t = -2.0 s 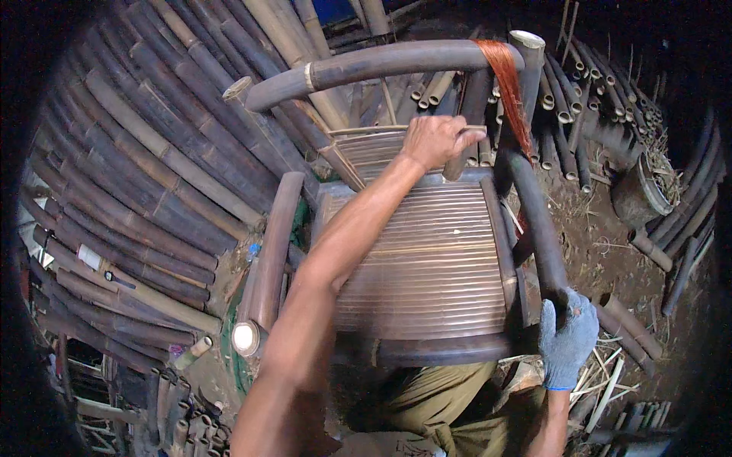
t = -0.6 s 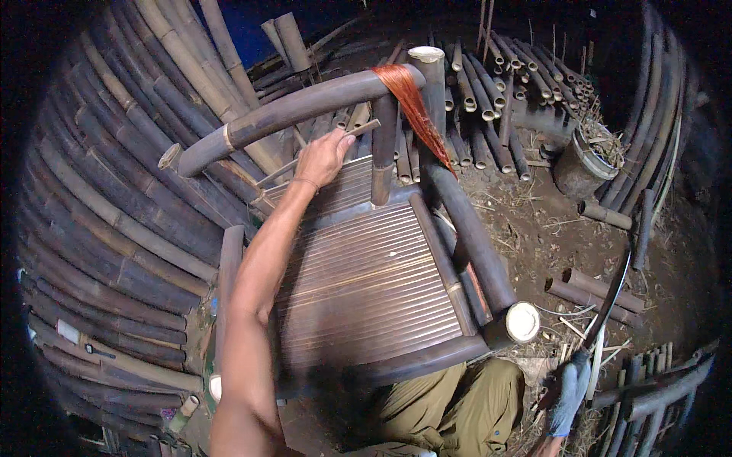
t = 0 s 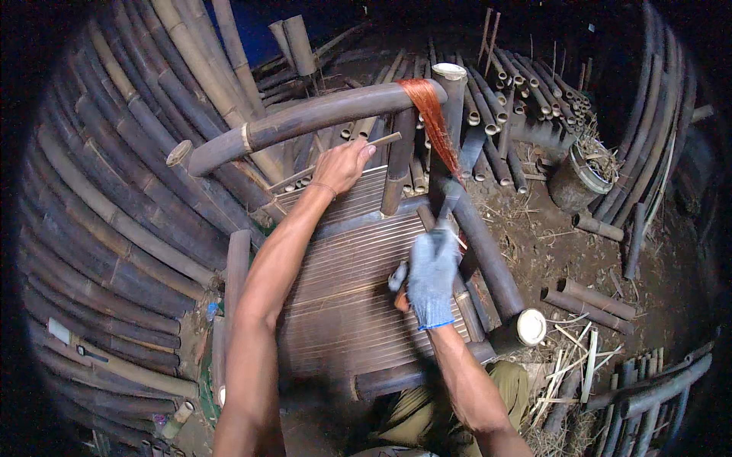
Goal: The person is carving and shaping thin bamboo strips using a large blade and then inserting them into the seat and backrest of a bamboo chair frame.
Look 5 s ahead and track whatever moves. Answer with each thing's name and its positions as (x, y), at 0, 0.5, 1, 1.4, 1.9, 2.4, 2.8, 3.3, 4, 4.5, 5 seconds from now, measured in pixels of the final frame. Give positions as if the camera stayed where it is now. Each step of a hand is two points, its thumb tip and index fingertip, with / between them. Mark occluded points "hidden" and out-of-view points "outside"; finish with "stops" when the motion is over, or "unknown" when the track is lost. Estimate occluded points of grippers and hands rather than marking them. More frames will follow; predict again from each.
machete with orange handle: (448, 206) (446, 205) (430, 260) (349, 192) (329, 178) (251, 230) (242, 200) (273, 202) (422, 280) (398, 279) (353, 276)
thin bamboo slat: (334, 162) (326, 157) (328, 163) (329, 161) (328, 173) (319, 176) (320, 178) (325, 175) (333, 175) (314, 179) (314, 179)
left hand: (372, 148)/(362, 149) (365, 139)/(356, 138) (373, 141)/(363, 144) (332, 188)/(317, 159) (292, 214)/(284, 177) (291, 200)/(291, 181) (255, 195)/(257, 190) (303, 213)/(299, 179) (346, 198)/(351, 192) (345, 213)/(348, 208) (318, 160)/(316, 141)
right hand: (415, 240)/(428, 220) (421, 249)/(431, 232) (429, 313)/(448, 288) (399, 236)/(404, 201) (378, 213)/(378, 186) (350, 280)/(351, 243) (319, 224)/(317, 198) (380, 248)/(380, 208) (450, 328)/(463, 296) (355, 240)/(368, 226) (344, 148)/(352, 149)

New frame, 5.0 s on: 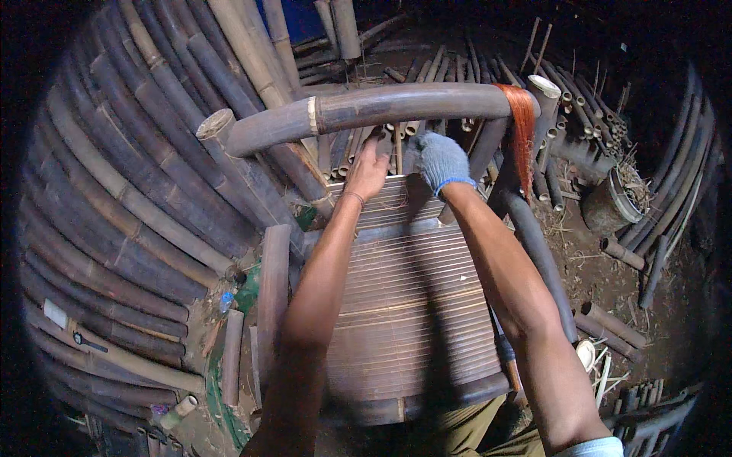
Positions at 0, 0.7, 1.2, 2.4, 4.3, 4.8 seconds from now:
machete with orange handle: (503, 346) (503, 346) (503, 346) hidden (613, 380) (635, 395)
thin bamboo slat: (391, 178) (400, 174) (408, 172) (401, 176) hidden hidden
split bamboo strip: hidden hidden hidden hidden (569, 404) (597, 388)
left hand: (381, 154)/(378, 131) (385, 179)/(383, 174) (388, 147)/(374, 142) (393, 181)/(389, 166) (438, 398)/(435, 364) (580, 391)/(576, 376)
right hand: (415, 145)/(421, 147) (428, 191)/(430, 170) (442, 356)/(444, 353) (432, 248)/(435, 253) (586, 401)/(591, 404) (592, 408)/(594, 408)

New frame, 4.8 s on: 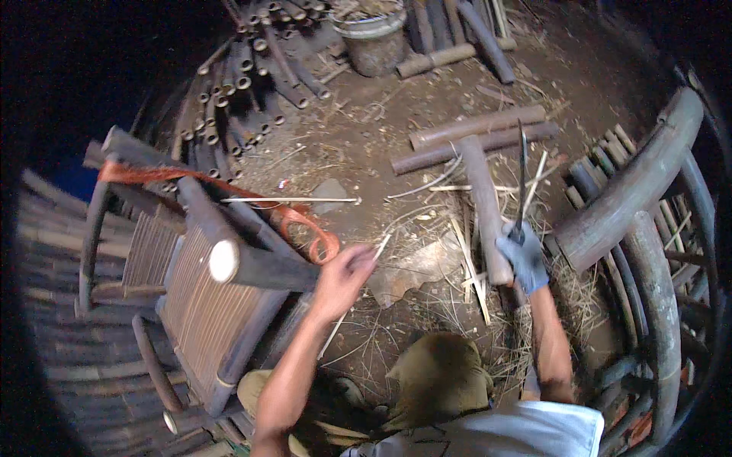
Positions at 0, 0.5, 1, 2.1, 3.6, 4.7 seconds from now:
machete with orange handle: (523, 189) (476, 236) (417, 260) hidden (404, 270) (406, 250)
split bamboo strip: (486, 211) (405, 238) (407, 263) hidden (394, 278) (382, 259)
left hand: (375, 262)/(367, 245) (390, 216)/(381, 201) (402, 267)/(396, 254) (480, 229)/(494, 194) (401, 280)/(397, 269) (377, 266)/(374, 255)
right hand: (499, 240)/(507, 237) (482, 288)/(497, 260) (431, 318)/(440, 294) (425, 293)/(438, 294) (414, 322)/(431, 320) (418, 303)/(433, 307)

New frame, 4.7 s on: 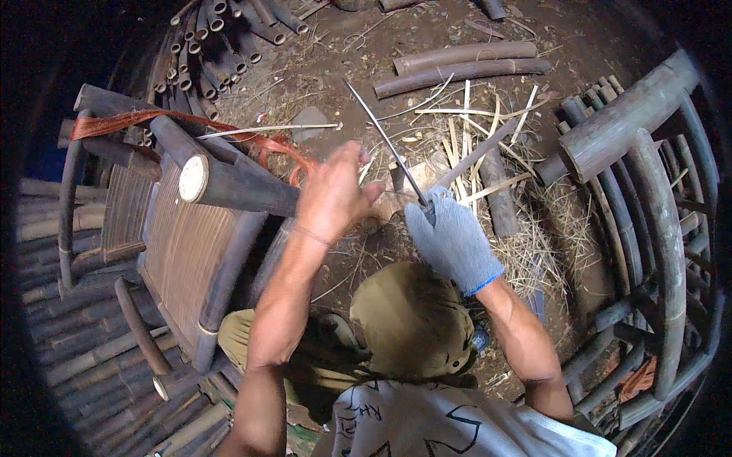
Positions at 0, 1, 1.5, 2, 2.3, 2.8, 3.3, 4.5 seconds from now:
machete with orange handle: (395, 154) (440, 179) (398, 151) (267, 251) (300, 146) (326, 126) (275, 186) (241, 236)
split bamboo strip: (368, 171) (353, 160) (346, 154) (275, 185) (306, 270) (273, 252) (289, 224) (261, 219)
left hand: (363, 173)/(359, 161) (388, 174)/(376, 142) (334, 234)/(348, 230) (293, 305)/(295, 285) (312, 353)/(306, 328) (283, 342)/(297, 315) (302, 339)/(305, 298) (273, 321)/(290, 307)
right hand: (410, 212)/(427, 219) (452, 217)/(464, 212) (436, 211)/(448, 183) (321, 276)/(352, 244) (348, 200)/(390, 182) (374, 198)/(398, 190) (328, 246)/(365, 223) (288, 285)/(331, 254)

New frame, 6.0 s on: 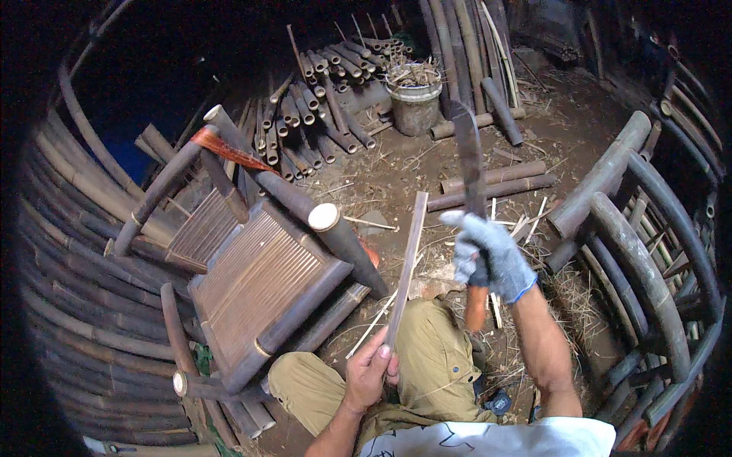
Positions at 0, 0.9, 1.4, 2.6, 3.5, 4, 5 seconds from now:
machete with orange handle: (472, 183) (488, 237) (487, 253) (452, 247) (450, 262) (449, 268) (420, 270)
split bamboo strip: (407, 272) (415, 226) (436, 255) (452, 267) hidden hidden (442, 267)
left hand: (386, 349)/(388, 325) (421, 228)/(420, 215) (439, 259)/(438, 245) (449, 271)/(447, 260) (501, 210)/(495, 194) (465, 215)/(457, 211) (426, 268)/(432, 277)
right hand: (462, 217)/(448, 227) (488, 264)/(484, 251) (494, 294)/(493, 276) (464, 282)/(467, 286) (464, 275)/(470, 278) (457, 288)/(461, 291) (441, 295)/(444, 300)

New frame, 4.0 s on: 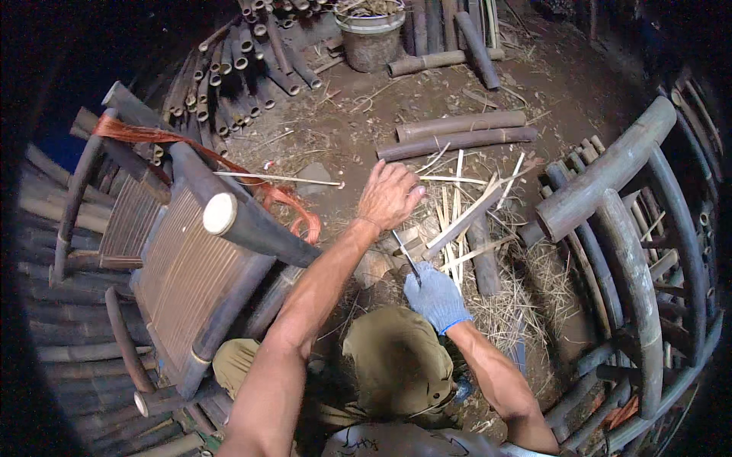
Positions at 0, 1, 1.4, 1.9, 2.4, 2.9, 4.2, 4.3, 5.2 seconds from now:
machete with orange handle: (403, 248) (365, 250) (346, 255) (384, 251) (377, 250) (356, 263) (373, 256) (394, 254) (395, 246)
split bamboo strip: hidden (391, 254) (388, 256) (391, 244) (383, 252) (383, 255) (378, 256) stops
left hand: (425, 181)/(415, 173) (367, 259)/(377, 266) (358, 264)/(372, 269) (352, 264)/(362, 286) (354, 265)/(367, 284) (352, 272)/(367, 288) (344, 272)/(359, 284) (344, 274)/(360, 285) (338, 283)/(353, 298)
right hand: (412, 275)/(417, 276) (392, 283)/(396, 287) (382, 293)/(387, 291) (394, 283)/(405, 281) (394, 278)/(405, 280) (392, 291)/(404, 292) (396, 282)/(408, 285) (405, 278)/(418, 280) (406, 273)/(416, 275)

